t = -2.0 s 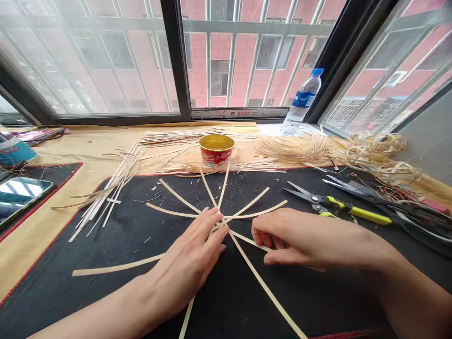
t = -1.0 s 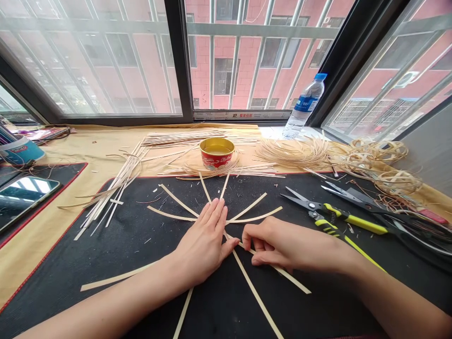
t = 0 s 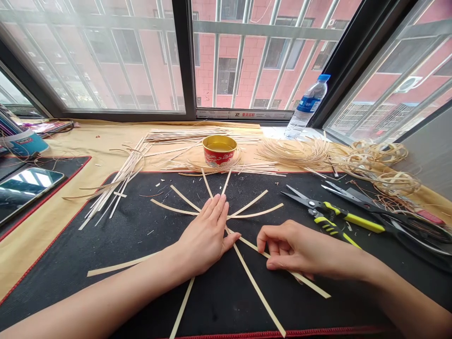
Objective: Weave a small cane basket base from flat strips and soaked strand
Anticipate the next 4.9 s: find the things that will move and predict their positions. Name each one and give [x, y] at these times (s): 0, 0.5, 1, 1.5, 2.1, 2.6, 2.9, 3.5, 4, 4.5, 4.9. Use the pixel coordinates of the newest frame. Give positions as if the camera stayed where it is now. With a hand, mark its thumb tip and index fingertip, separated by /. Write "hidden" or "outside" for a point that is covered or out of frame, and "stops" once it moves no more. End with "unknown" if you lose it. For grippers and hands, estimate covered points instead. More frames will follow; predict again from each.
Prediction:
left hand: [239, 236]/[229, 206] [239, 236]/[229, 206] [237, 234]/[247, 213] [238, 234]/[246, 217] [238, 234]/[245, 217] [238, 234]/[246, 217] [235, 232]/[246, 214] [229, 230]/[225, 230] [241, 242]/[233, 211] stops
right hand: [264, 266]/[264, 258] [269, 273]/[267, 262] [250, 196]/[262, 203] [250, 196]/[260, 202] [256, 191]/[266, 199] [259, 187]/[266, 197] [267, 170]/[269, 181] [285, 160]/[288, 166] [217, 179]/[211, 175] [207, 190]/[207, 189] [204, 190]/[205, 188]

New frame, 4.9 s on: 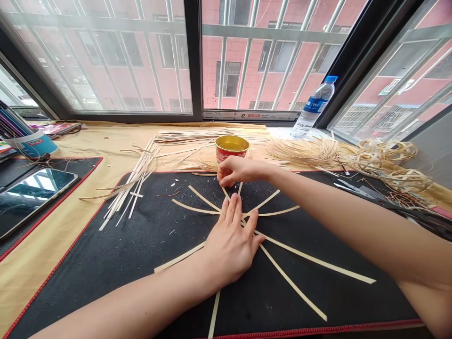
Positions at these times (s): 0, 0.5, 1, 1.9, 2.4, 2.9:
left hand: [264, 236]/[255, 210] [262, 236]/[256, 210] [262, 235]/[256, 211] [235, 198]/[231, 181] [191, 203]/[189, 205] [196, 203]/[192, 209]
right hand: [221, 188]/[222, 186] [216, 182]/[217, 179] [212, 177]/[210, 177] [259, 220]/[237, 208] [254, 225]/[231, 221] [255, 228]/[228, 224]

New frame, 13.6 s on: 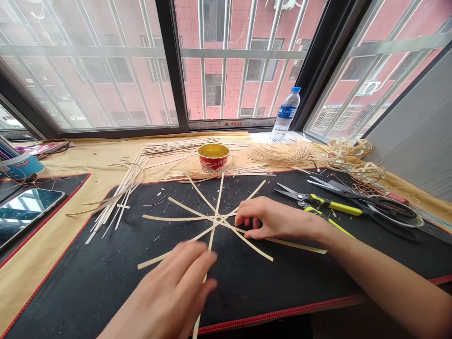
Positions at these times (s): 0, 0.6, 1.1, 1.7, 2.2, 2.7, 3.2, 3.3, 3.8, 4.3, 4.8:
left hand: [215, 268]/[221, 269] [216, 223]/[221, 213] [219, 221]/[220, 212] [221, 220]/[221, 218] [220, 221]/[221, 220] [221, 220]/[225, 220] [220, 221]/[225, 215] [213, 219]/[222, 204] [198, 220]/[206, 223] [202, 218]/[205, 224] [199, 219]/[202, 229]
right hand: [247, 236]/[241, 233] [239, 229]/[230, 230] [238, 228]/[230, 230] [238, 229]/[231, 229] [233, 233]/[232, 238] [237, 232]/[228, 236] [245, 239]/[226, 237] [249, 235]/[228, 237] [244, 215]/[233, 219] [243, 214]/[240, 220] [228, 214]/[227, 221]

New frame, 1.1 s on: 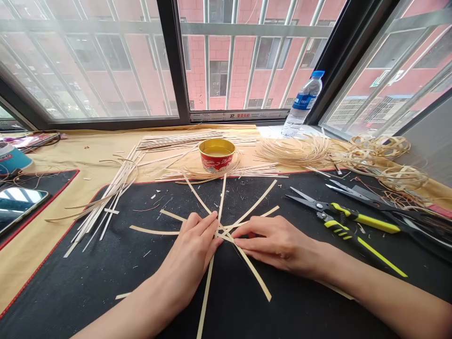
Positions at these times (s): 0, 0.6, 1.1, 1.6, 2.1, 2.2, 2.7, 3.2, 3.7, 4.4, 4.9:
left hand: [221, 235]/[223, 223] [224, 234]/[224, 230] [223, 236]/[224, 233] [225, 236]/[228, 233] [222, 236]/[229, 227] [215, 233]/[226, 214] [197, 233]/[206, 236] [202, 231]/[205, 238] [198, 232]/[201, 243] [197, 238]/[203, 249] [196, 236]/[203, 248]
right hand: [246, 249]/[235, 249] [246, 251]/[237, 248] [239, 254]/[237, 258] [244, 255]/[232, 258] [255, 264]/[230, 259] [260, 261]/[233, 261] [254, 233]/[240, 236] [252, 228]/[247, 234] [233, 228]/[231, 236] [232, 227]/[220, 237] [237, 226]/[218, 238]

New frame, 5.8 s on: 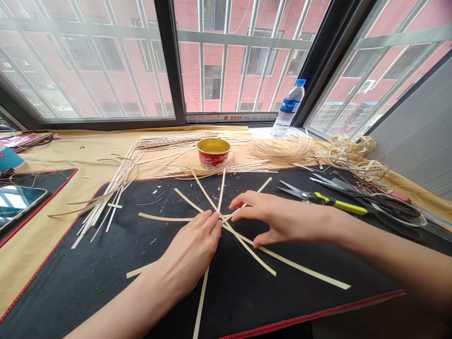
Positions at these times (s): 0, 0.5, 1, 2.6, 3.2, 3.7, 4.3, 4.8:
left hand: [213, 235]/[224, 224] [209, 238]/[223, 224] [209, 239]/[224, 223] [238, 299]/[261, 277] [215, 226]/[222, 203] [209, 231]/[221, 222] [210, 231]/[216, 220] [211, 229]/[214, 222]
right hand: [255, 245]/[233, 225] [262, 259]/[241, 244] [260, 264]/[240, 247] [237, 223]/[222, 228] [240, 225]/[227, 221] [235, 229]/[217, 222] stops

